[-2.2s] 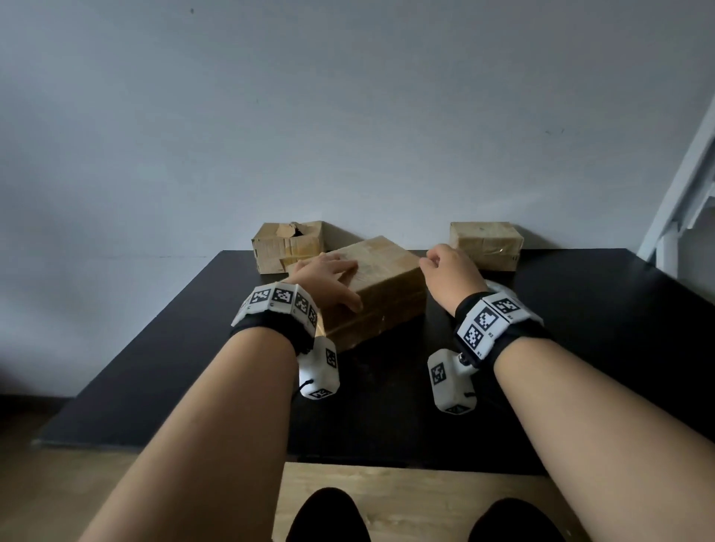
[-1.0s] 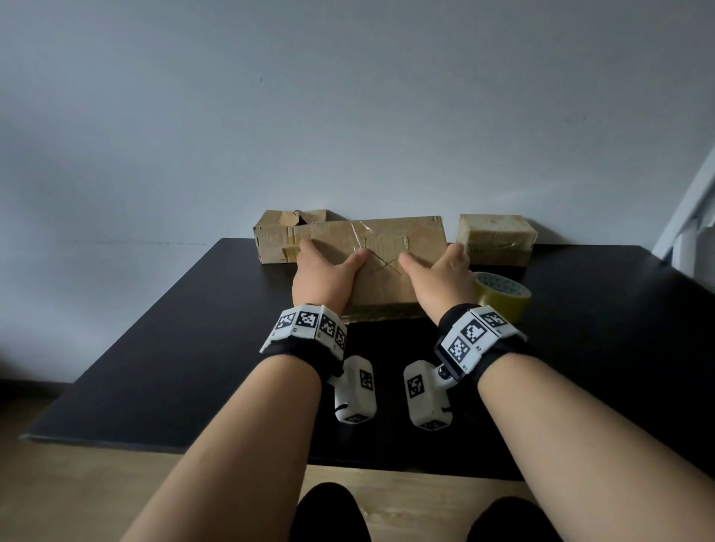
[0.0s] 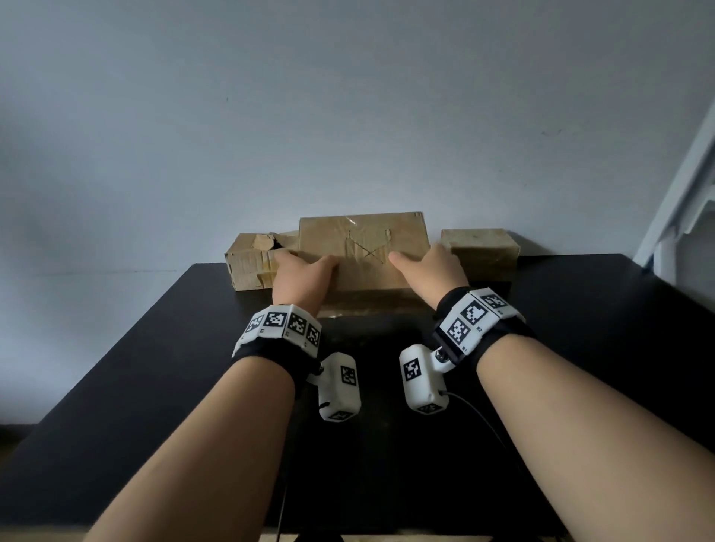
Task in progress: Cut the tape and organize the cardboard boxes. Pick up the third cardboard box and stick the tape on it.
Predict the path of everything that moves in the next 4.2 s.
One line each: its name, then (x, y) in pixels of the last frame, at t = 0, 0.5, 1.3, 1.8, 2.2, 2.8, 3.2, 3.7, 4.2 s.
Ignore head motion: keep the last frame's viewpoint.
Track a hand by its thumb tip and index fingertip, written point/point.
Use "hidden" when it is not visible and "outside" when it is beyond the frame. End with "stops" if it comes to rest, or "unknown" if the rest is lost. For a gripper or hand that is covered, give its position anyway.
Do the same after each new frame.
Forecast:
large taped cardboard box: (364, 259) (390, 248) (399, 250) stops
small torn cardboard box: (258, 260) (258, 260) (258, 260) (269, 256) (270, 281) (346, 319) (365, 325) (361, 326) (366, 307)
left hand: (332, 255)/(300, 255) (370, 250)/(350, 240) (281, 235)/(286, 218) (238, 264)/(239, 253) (230, 272)/(234, 283) (307, 311)/(295, 311) (335, 302)/(340, 293) (323, 297)/(345, 297) (349, 295)/(341, 288)
right hand: (394, 252)/(428, 253) (417, 246)/(432, 238) (358, 224)/(360, 207) (294, 262)/(299, 238) (302, 264)/(309, 261) (378, 298)/(394, 295) (391, 297)/(383, 286) (393, 293)/(403, 281) (382, 294)/(401, 279)

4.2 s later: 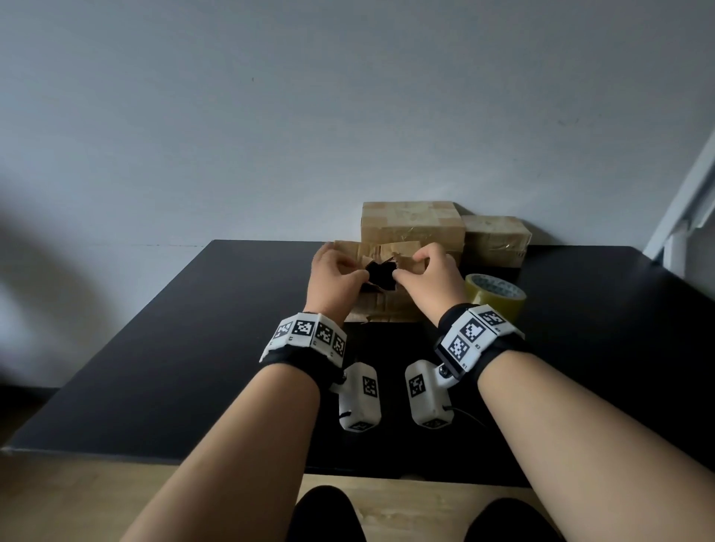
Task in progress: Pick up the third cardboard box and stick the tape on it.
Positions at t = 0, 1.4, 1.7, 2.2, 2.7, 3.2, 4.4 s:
small torn cardboard box: (380, 282) (377, 276) (377, 272) (380, 287) (373, 288) (377, 288) (446, 329)
roll of yellowish packing tape: (495, 297) (495, 297) (495, 297) (495, 297) (495, 297) (495, 297) (453, 245)
left hand: (365, 269)/(357, 262) (371, 289)/(335, 266) (369, 271)/(329, 257) (368, 263)/(369, 240) (369, 272)/(376, 256) (390, 272)/(373, 263) (433, 222)/(428, 202)
right hand: (396, 270)/(414, 257) (390, 282)/(424, 260) (392, 274)/(426, 241) (398, 267)/(397, 253) (406, 263)/(409, 257) (445, 267)/(435, 281) (470, 254)/(456, 239)

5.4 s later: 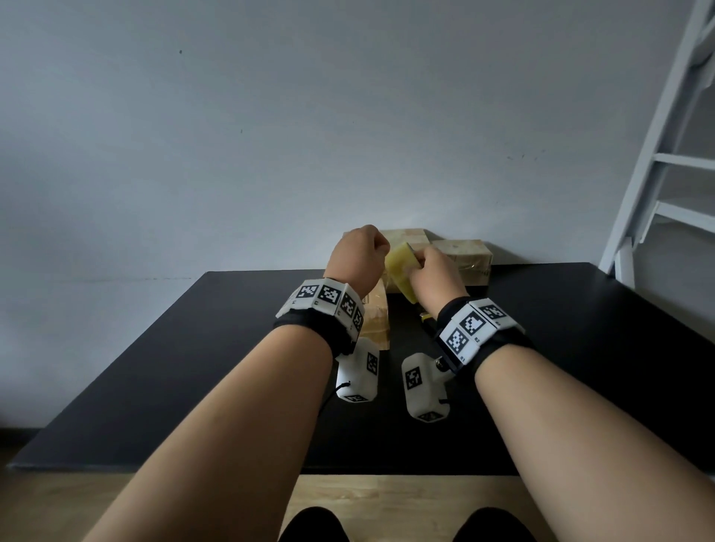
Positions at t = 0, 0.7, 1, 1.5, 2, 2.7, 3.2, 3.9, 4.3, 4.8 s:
small torn cardboard box: (366, 314) (366, 314) (366, 314) (366, 314) (366, 314) (366, 314) (325, 284) (329, 300) stops
roll of yellowish packing tape: (403, 272) (380, 279) (403, 293) (383, 279) (391, 285) (393, 294) hidden hidden (400, 301) (401, 304)
left hand: (379, 241)/(382, 246) (336, 234)/(341, 237) (326, 218)/(336, 219) (279, 243)/(281, 253) (294, 278)/(277, 293) (291, 299)/(291, 307) (300, 287)/(309, 282) (338, 309)/(334, 290) (370, 316)/(351, 283) (380, 307)/(363, 291)
right hand: (409, 260)/(412, 256) (379, 265)/(385, 282) (384, 263)/(401, 286) (372, 238)/(386, 252) (385, 260)/(389, 269) (389, 272)/(393, 277) (390, 273)/(393, 271) (388, 275)/(392, 274) (384, 272)/(399, 285) (388, 272)/(401, 293)

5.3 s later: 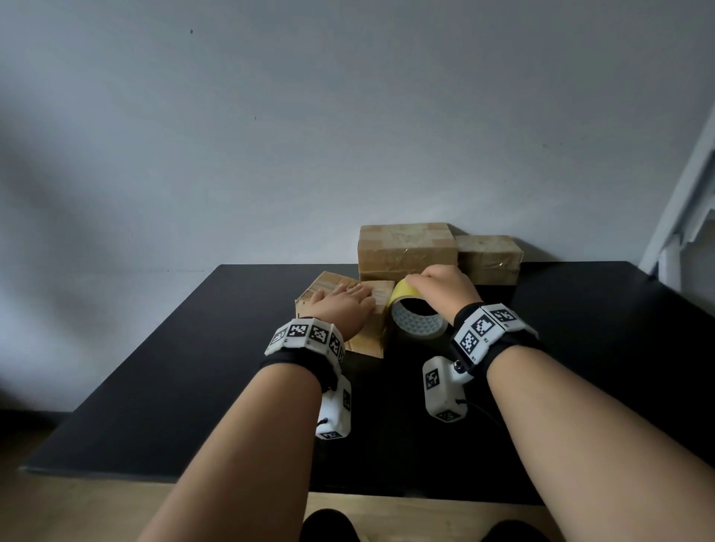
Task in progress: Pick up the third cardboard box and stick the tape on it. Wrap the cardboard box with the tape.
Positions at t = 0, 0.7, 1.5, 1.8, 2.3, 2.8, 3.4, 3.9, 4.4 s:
small torn cardboard box: (346, 313) (327, 316) (323, 317) stops
roll of yellowish packing tape: (419, 310) (409, 315) (402, 316) stops
yellow and black utility knife: hidden hidden hidden (457, 326) (449, 299) (408, 329) (400, 342) (438, 309) (454, 332)
left hand: (365, 297)/(369, 285) (352, 296)/(346, 314) (368, 295)/(349, 272) (362, 295)/(345, 275) (358, 287)/(345, 272) (358, 299)/(363, 315) (360, 300)/(366, 301) (356, 306)/(359, 317) (357, 303)/(356, 315)
right hand: (412, 278)/(424, 294) (404, 280)/(411, 294) (428, 280)/(426, 286) (457, 345)/(467, 331) (451, 300)/(455, 314) (403, 304)/(395, 293) (401, 324)/(396, 326) (434, 287)/(428, 262) (453, 347)/(455, 320)

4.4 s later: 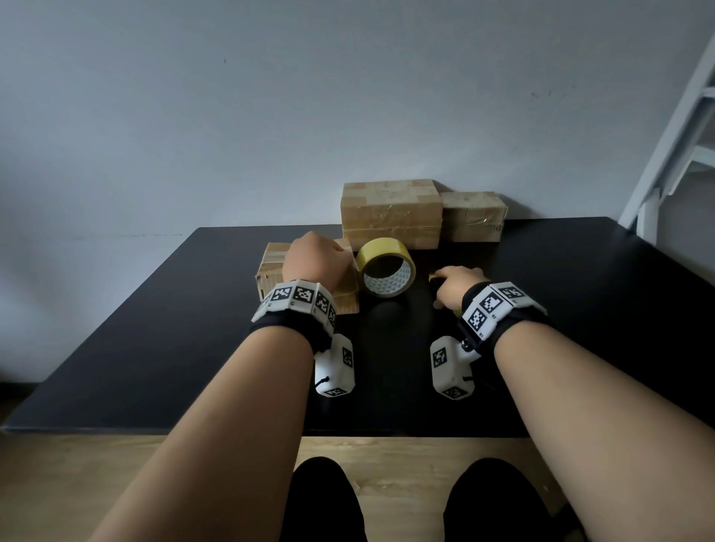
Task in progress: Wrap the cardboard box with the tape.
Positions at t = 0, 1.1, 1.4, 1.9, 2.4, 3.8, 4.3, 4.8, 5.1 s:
small torn cardboard box: (305, 277) (304, 279) (305, 280) (322, 287) (317, 287) (335, 274) (339, 274) stops
roll of yellowish packing tape: (385, 267) (402, 254) (419, 274) (425, 265) stops
left hand: (339, 258)/(339, 271) (357, 265)/(347, 252) (342, 245)/(343, 245) (298, 255)/(286, 259) (304, 266)/(280, 270) (321, 254)/(305, 276) (322, 257)/(319, 274) (325, 253)/(318, 271) (324, 249)/(318, 259)
right hand: (436, 301)/(439, 275) (404, 246)/(394, 253) (420, 268)/(415, 271) (335, 249)/(353, 242) (335, 265)/(343, 272) (337, 249)/(362, 246) (345, 257)/(362, 243) (348, 252)/(366, 244) (394, 239)/(383, 250)

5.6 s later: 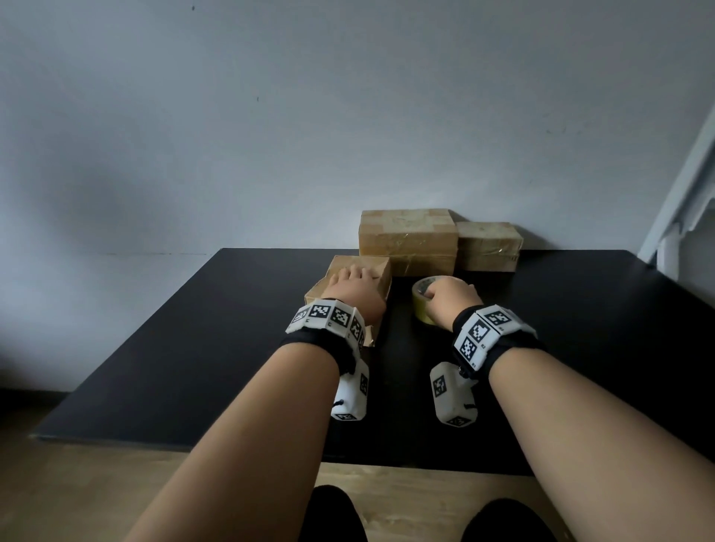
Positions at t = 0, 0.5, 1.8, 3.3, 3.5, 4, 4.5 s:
small torn cardboard box: (352, 297) (338, 292) stops
roll of yellowish packing tape: (433, 301) (416, 265) (409, 261) (411, 295) (425, 310) (403, 305) (401, 293)
left hand: (373, 296)/(362, 271) (379, 270)/(377, 257) (381, 243)/(384, 246) (379, 242)/(384, 245) (370, 239)/(374, 242) (336, 228)/(340, 231) (300, 239)/(298, 228)
right hand: (432, 306)/(430, 300) (433, 262)/(421, 259) (422, 273)/(406, 257) (403, 287)/(405, 287) (408, 284)/(418, 298) (403, 267)/(409, 292) (385, 257)/(405, 264)

